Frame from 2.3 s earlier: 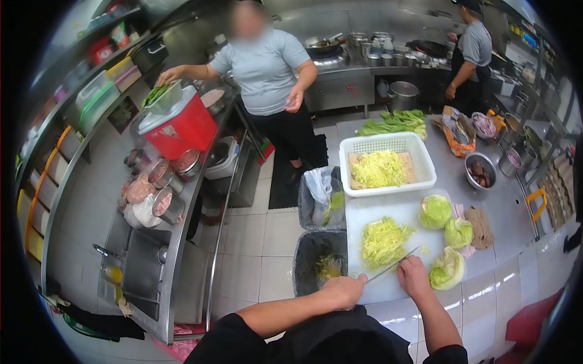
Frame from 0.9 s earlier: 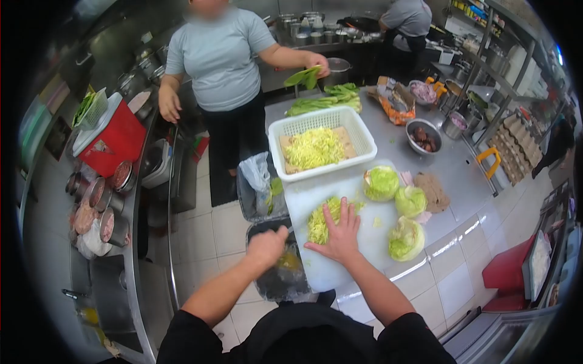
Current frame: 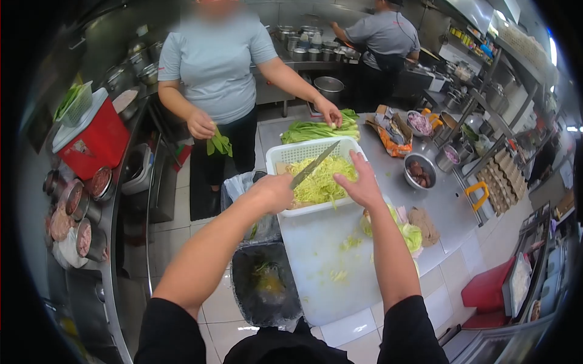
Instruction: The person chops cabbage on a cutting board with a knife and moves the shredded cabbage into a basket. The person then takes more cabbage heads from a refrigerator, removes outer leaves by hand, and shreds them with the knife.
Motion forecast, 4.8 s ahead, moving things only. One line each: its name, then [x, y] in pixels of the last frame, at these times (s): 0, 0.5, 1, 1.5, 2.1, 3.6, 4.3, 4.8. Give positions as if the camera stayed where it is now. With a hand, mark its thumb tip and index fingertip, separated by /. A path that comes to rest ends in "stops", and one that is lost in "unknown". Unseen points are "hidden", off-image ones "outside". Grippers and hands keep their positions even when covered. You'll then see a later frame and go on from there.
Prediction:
yellow-handled knife: [302, 175] [291, 236] [285, 249] [292, 273] [290, 268] [304, 266] [314, 235] [314, 235]
cabbage head: [401, 274] [401, 274] [401, 274] [401, 274] [401, 274] [400, 275] [358, 282] [352, 279]
left hand: [287, 193]/[283, 188] [270, 249]/[275, 240] [262, 266]/[270, 253] [279, 289]/[279, 273] [275, 288]/[272, 281] [287, 288]/[291, 276] [349, 279]/[344, 277] [350, 280]/[342, 282]
right hand: [336, 180]/[351, 158] [336, 261]/[362, 246] [344, 250]/[360, 233] [284, 304]/[294, 269] [297, 304]/[339, 269] [408, 264]/[425, 256] [346, 292]/[352, 259] [348, 288]/[350, 262]

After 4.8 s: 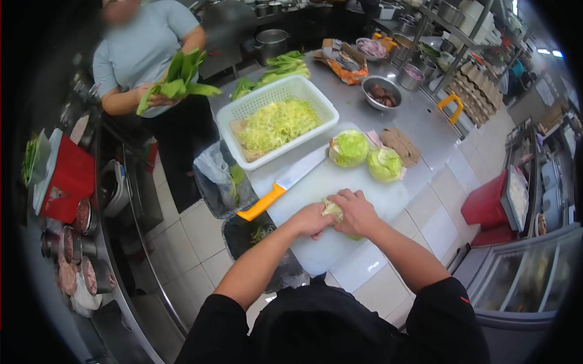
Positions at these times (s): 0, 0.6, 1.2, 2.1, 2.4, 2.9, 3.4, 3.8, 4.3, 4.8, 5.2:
yellow-handled knife: [287, 181] [287, 181] [287, 181] [287, 181] [287, 181] [287, 181] [287, 181] [284, 183] [280, 213] [301, 225] [305, 229]
cabbage head: [339, 217] [332, 220] [329, 216] [337, 220] [332, 224] [324, 222] [336, 221] [325, 224] stops
left hand: [336, 217]/[329, 222] [322, 220]/[321, 234] [291, 252]/[287, 235] [303, 247]/[297, 230] [335, 235]/[325, 204] [300, 234]/[301, 223] [322, 223]/[324, 220] [276, 210]/[278, 192] [274, 239]/[268, 231] [287, 253]/[282, 246] [288, 255]/[285, 252]
right hand: [337, 227]/[330, 199] [333, 225]/[332, 206] [325, 220]/[332, 200] [334, 205]/[343, 183] [324, 227]/[324, 198] [326, 225]/[323, 196] [339, 216]/[336, 193] [327, 217]/[326, 197] [330, 215]/[329, 207] [327, 211]/[326, 205] [329, 210]/[329, 205]

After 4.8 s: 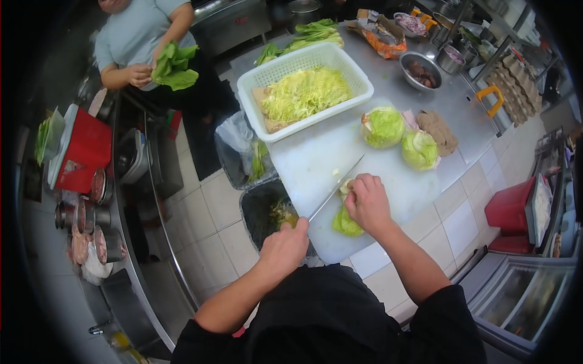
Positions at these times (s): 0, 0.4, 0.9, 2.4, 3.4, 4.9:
yellow-handled knife: [321, 207] [325, 213] [325, 212] [335, 209] [332, 200] [337, 204]
cabbage head: [349, 211] [349, 212] [349, 213] [350, 210] [350, 201] [352, 200]
left hand: [301, 238]/[298, 229] [303, 242]/[300, 237] [303, 241]/[298, 235] [307, 230]/[307, 223] [311, 220]/[308, 213] [312, 224]/[312, 216]
right hand: [351, 196]/[351, 188] [354, 194]/[355, 189] [355, 196]/[358, 193] [363, 203]/[362, 196] [358, 206]/[364, 194] [361, 206]/[362, 200]

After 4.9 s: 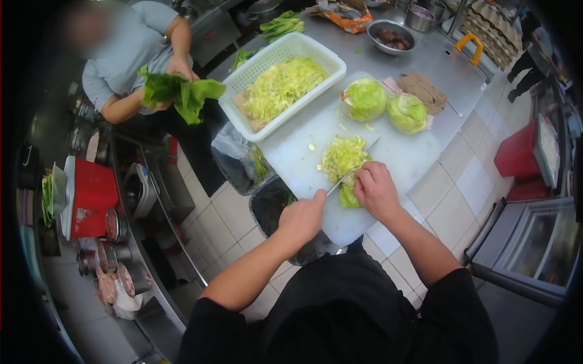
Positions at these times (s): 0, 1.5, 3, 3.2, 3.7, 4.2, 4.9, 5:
yellow-handled knife: [335, 186] [341, 192] [349, 202] [350, 202] [350, 206] [356, 207] [358, 208] [361, 216]
left hand: [315, 210]/[313, 202] [320, 210]/[319, 205] [328, 221]/[326, 213] [327, 219]/[326, 210] [328, 224]/[327, 216] [334, 229]/[330, 222] [336, 230]/[332, 222] [339, 239]/[335, 231]
right hand: [360, 182]/[359, 176] [366, 188]/[367, 183] [370, 199]/[372, 192] [370, 199]/[372, 193] [371, 201]/[373, 196] [374, 208]/[375, 203] [378, 213]/[380, 210] [379, 214]/[381, 211]

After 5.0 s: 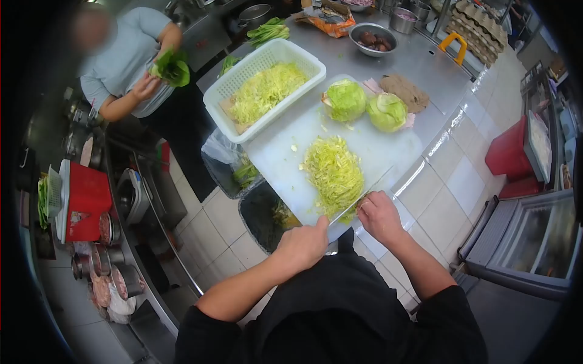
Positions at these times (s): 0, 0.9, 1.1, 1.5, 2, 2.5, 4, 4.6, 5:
yellow-handled knife: [343, 213] [307, 185] [304, 185] [231, 131] [253, 182] [295, 177] [258, 198] [274, 150] [278, 145]
cabbage head: [334, 176] [325, 164] [320, 154] [237, 93] hidden hidden hidden hidden hidden
cabbage head: [344, 100] [344, 100] [344, 100] [344, 100] [344, 100] [344, 100] [344, 100] [329, 143] [326, 156]
left hand: [321, 235]/[317, 228] [296, 208]/[294, 202] [295, 203]/[293, 200] [226, 146]/[230, 144] [236, 213]/[237, 204] [273, 202]/[274, 188] [246, 225]/[243, 228] [290, 165]/[287, 152] [324, 165]/[319, 167]
right hand: [361, 211]/[363, 208] [318, 180]/[317, 152] [315, 166]/[312, 142] [236, 105]/[234, 82] [304, 128]/[306, 119] [341, 153]/[349, 134] [241, 88]/[245, 70] [323, 160]/[323, 120] [330, 182]/[315, 142]

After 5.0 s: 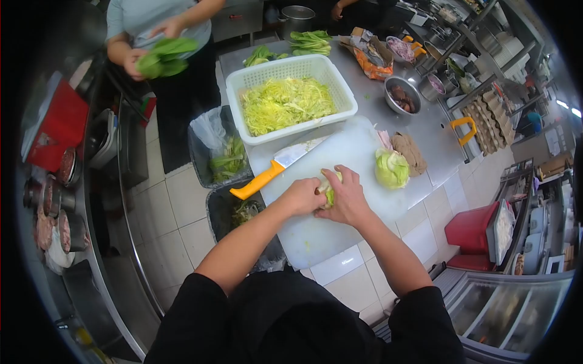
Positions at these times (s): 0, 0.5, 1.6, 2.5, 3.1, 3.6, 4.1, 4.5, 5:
yellow-handled knife: [283, 160] [283, 160] [283, 160] [283, 160] [283, 160] [283, 160] [286, 170] [290, 202] [291, 209]
cabbage head: [328, 190] [327, 200] [318, 208] [315, 206] [320, 215] [325, 206] [318, 202] [317, 205] [317, 208]
left hand: [323, 198]/[316, 197] [321, 205]/[311, 197] [308, 214]/[305, 222] [258, 246]/[249, 235] [326, 229]/[317, 189] [324, 223]/[321, 186] [270, 200]/[274, 175] [266, 227]/[261, 219] [268, 228]/[265, 221]
right hand: [321, 214]/[323, 173] [320, 211]/[323, 190] [311, 211]/[312, 200] [306, 211]/[317, 196] [309, 218]/[327, 187] [316, 212]/[329, 187] [325, 202]/[330, 184] [321, 201]/[322, 195] [322, 199]/[323, 193]

